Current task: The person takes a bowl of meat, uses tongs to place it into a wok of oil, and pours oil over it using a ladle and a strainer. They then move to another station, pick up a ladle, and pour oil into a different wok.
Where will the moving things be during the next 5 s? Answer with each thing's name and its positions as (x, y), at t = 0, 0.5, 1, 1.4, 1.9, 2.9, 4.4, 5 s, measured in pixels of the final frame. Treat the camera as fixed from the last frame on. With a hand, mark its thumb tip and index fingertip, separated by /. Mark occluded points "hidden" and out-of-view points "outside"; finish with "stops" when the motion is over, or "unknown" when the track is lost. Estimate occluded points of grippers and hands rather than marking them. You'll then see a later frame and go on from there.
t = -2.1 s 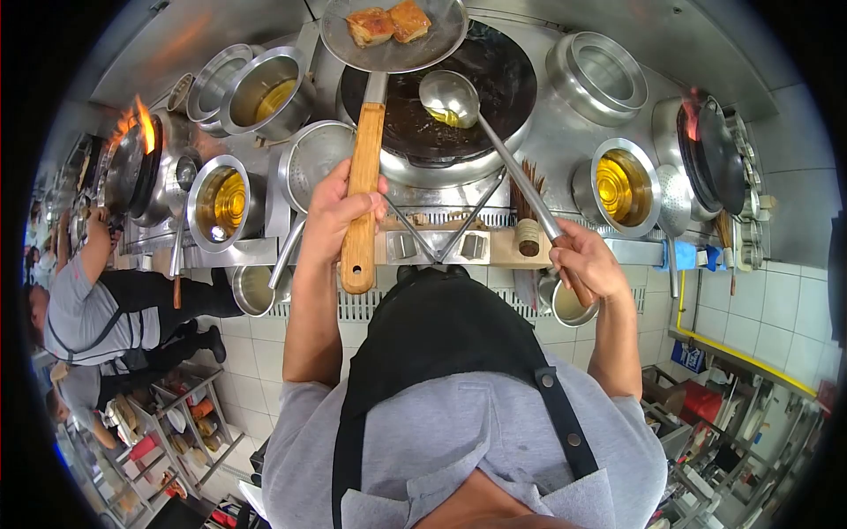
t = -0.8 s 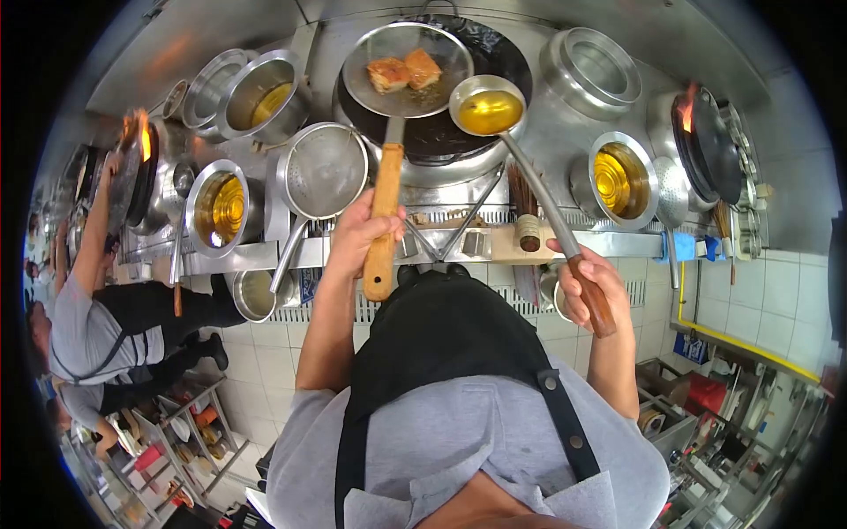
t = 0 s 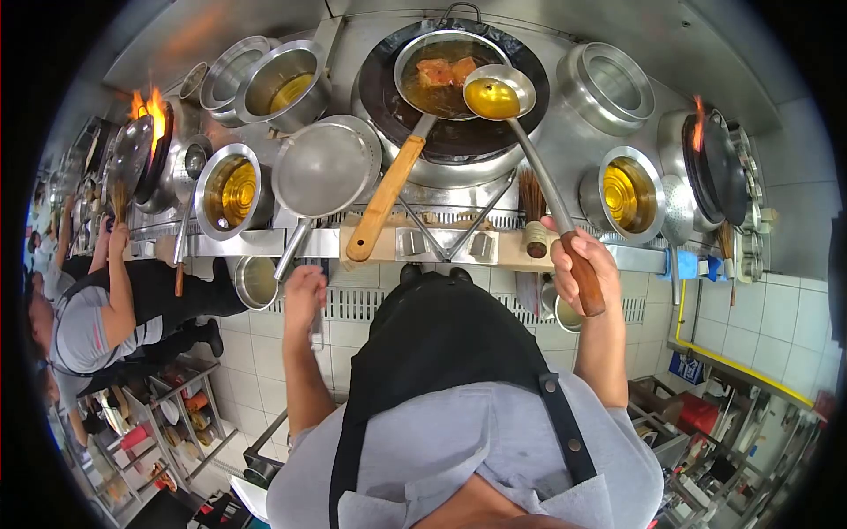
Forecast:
steel ladle with dark wooden grip: (535, 161) (533, 124) (526, 101) (532, 82) (575, 124) (510, 139) (583, 181) (576, 207)
wire-handled fine mesh strainer: (324, 172) (436, 70) (452, 62) (449, 48) outside (277, 74) stops
left hand: (317, 274)/(319, 272) (374, 158)/(373, 163) (392, 139)/(393, 141) (384, 135)/(388, 135) (339, 63)/(339, 66) (267, 151)/(270, 146) (378, 205)/(418, 211) (386, 352)/(381, 352)
right hand: (581, 236)/(549, 220) (574, 203)/(546, 186) (538, 213)/(546, 174) (542, 170)/(542, 139) (563, 252)/(577, 213) (529, 241)/(538, 208) (563, 256)/(582, 236) (562, 271)/(577, 253)

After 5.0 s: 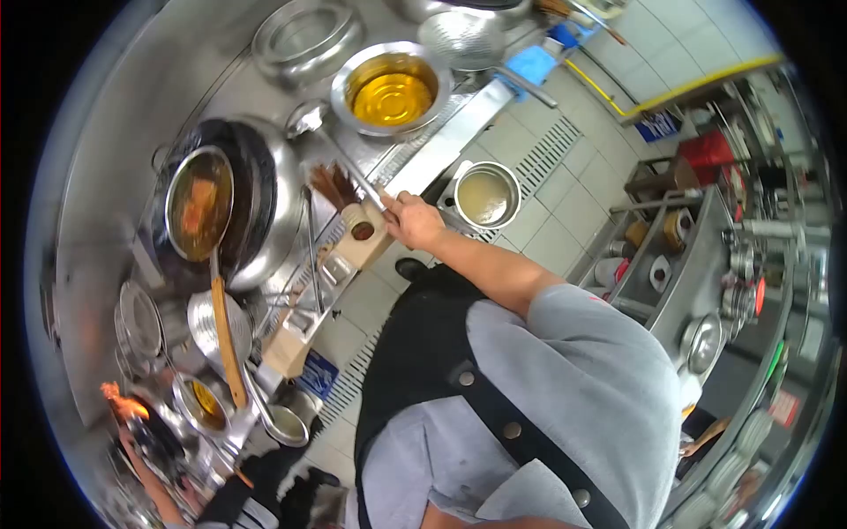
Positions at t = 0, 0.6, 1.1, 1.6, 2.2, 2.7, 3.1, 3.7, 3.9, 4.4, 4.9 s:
steel ladle with dark wooden grip: (349, 165) (372, 181) stops
large two-handled steel colander: (701, 344) (701, 344) (701, 344) (701, 344) (701, 344) (701, 344) (701, 344) (701, 344) (701, 344) (638, 432) (638, 424)
left hand: (388, 391)/(387, 393) (430, 326)/(425, 324) (521, 238)/(513, 240) (550, 210)/(538, 219) (608, 293)/(607, 296) (598, 268)/(601, 266) (562, 312)/(554, 313) (650, 462)/(649, 457) (652, 451)/(651, 452) (667, 414)/(667, 430) (623, 173)/(603, 170)
right hand: (392, 224)/(388, 195) (554, 138)/(551, 137) (557, 69)/(554, 70) (558, 155)/(559, 158) (525, 181)/(521, 181) (538, 172)/(530, 172) (542, 193)/(535, 192) (544, 260)/(532, 259) (549, 238)/(538, 237) (560, 165)/(553, 164) (595, 132)/(586, 132)

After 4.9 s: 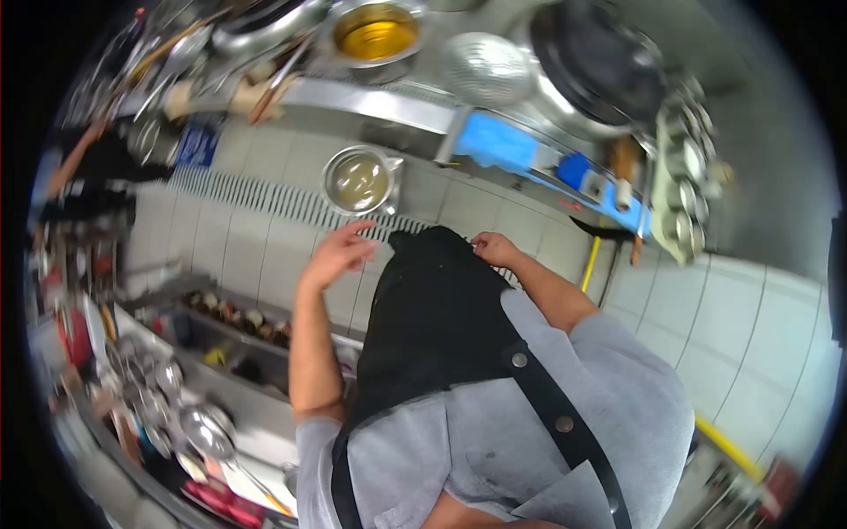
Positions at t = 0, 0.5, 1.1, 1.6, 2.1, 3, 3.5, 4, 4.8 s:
steel ladle with light wooden grip: (646, 205) (655, 194) (658, 87) (454, 40) (497, 32) (673, 94) (671, 100) (658, 100) (671, 103)
left hand: (371, 250)/(373, 231) (480, 261)/(475, 268) (551, 217)/(538, 215) (505, 217)/(493, 216) (525, 207)/(515, 207) (570, 201)/(570, 202) (556, 221)/(553, 217) (419, 253)/(407, 253) (477, 290)/(467, 292)
right hand: (476, 250)/(474, 243) (641, 235)/(647, 231) (636, 159)/(634, 150) (506, 83)/(492, 64) (534, 63)/(519, 59) (678, 135)/(676, 118) (676, 155)/(680, 137) (658, 153)/(657, 137) (672, 150)/(670, 133)

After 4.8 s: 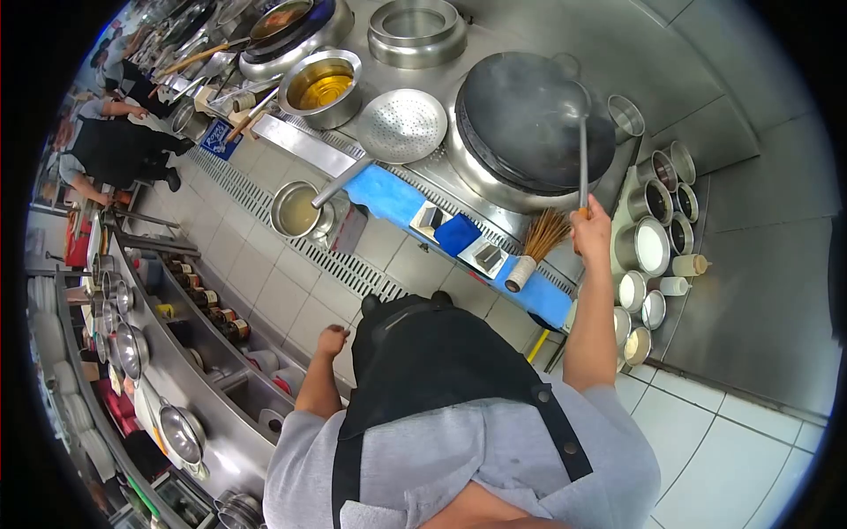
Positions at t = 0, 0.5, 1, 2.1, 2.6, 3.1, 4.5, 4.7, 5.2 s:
steel ladle with light wooden grip: (584, 156) (493, 158) (329, 94) (523, 155) (357, 85) (477, 99) (470, 92) (542, 138) (549, 197)
left hand: (349, 332)/(344, 332) (317, 343)/(315, 339) (299, 358)/(299, 355) (354, 301)/(351, 295) (333, 388)/(331, 379) (319, 353)/(318, 350) (357, 394)/(358, 394) (345, 379)/(344, 382) (334, 317)/(329, 315)
right hand: (573, 215)/(584, 196) (523, 194)/(511, 187) (342, 110)/(344, 112) (534, 194)/(534, 193) (371, 108)/(372, 109) (470, 171)/(488, 145) (463, 141)/(470, 130) (539, 196)/(548, 170) (546, 262)/(554, 241)

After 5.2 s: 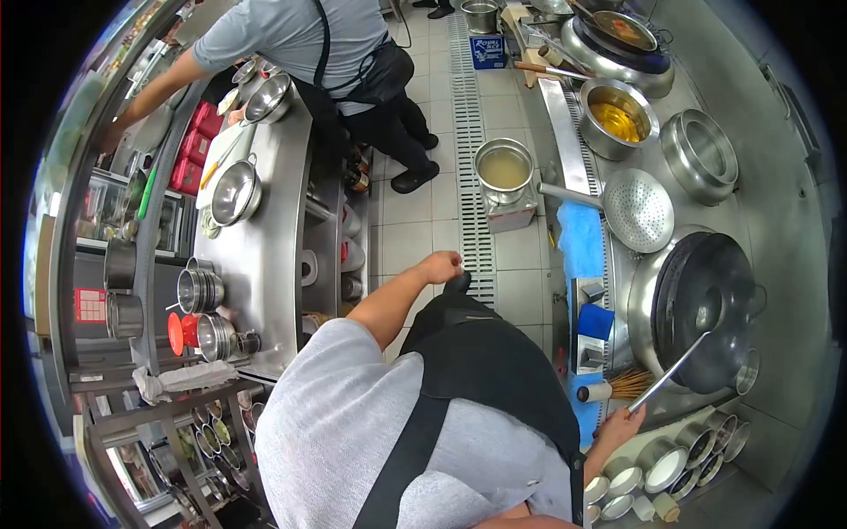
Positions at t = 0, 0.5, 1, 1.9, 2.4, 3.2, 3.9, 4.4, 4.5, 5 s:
steel ladle with light wooden grip: (670, 372) (716, 285) (628, 149) (708, 348) (722, 361) (739, 369) (713, 364) (697, 266) (681, 224) (590, 172)
left hand: (458, 269)/(454, 262) (403, 320)/(403, 316) (435, 270)/(432, 267) (472, 257)/(470, 255) (670, 351)/(683, 342) (471, 282)/(468, 269) (242, 187)/(236, 185) (238, 211)/(235, 211) (235, 210)/(231, 209) (278, 168)/(266, 158)
right hand: (621, 406)/(639, 400) (679, 314)/(685, 304) (618, 179)/(627, 173) (674, 393)/(680, 371) (682, 391)/(703, 384) (692, 384)/(702, 381) (683, 358)/(675, 362) (669, 283)/(652, 275) (654, 257)/(635, 248) (575, 223)/(564, 224)

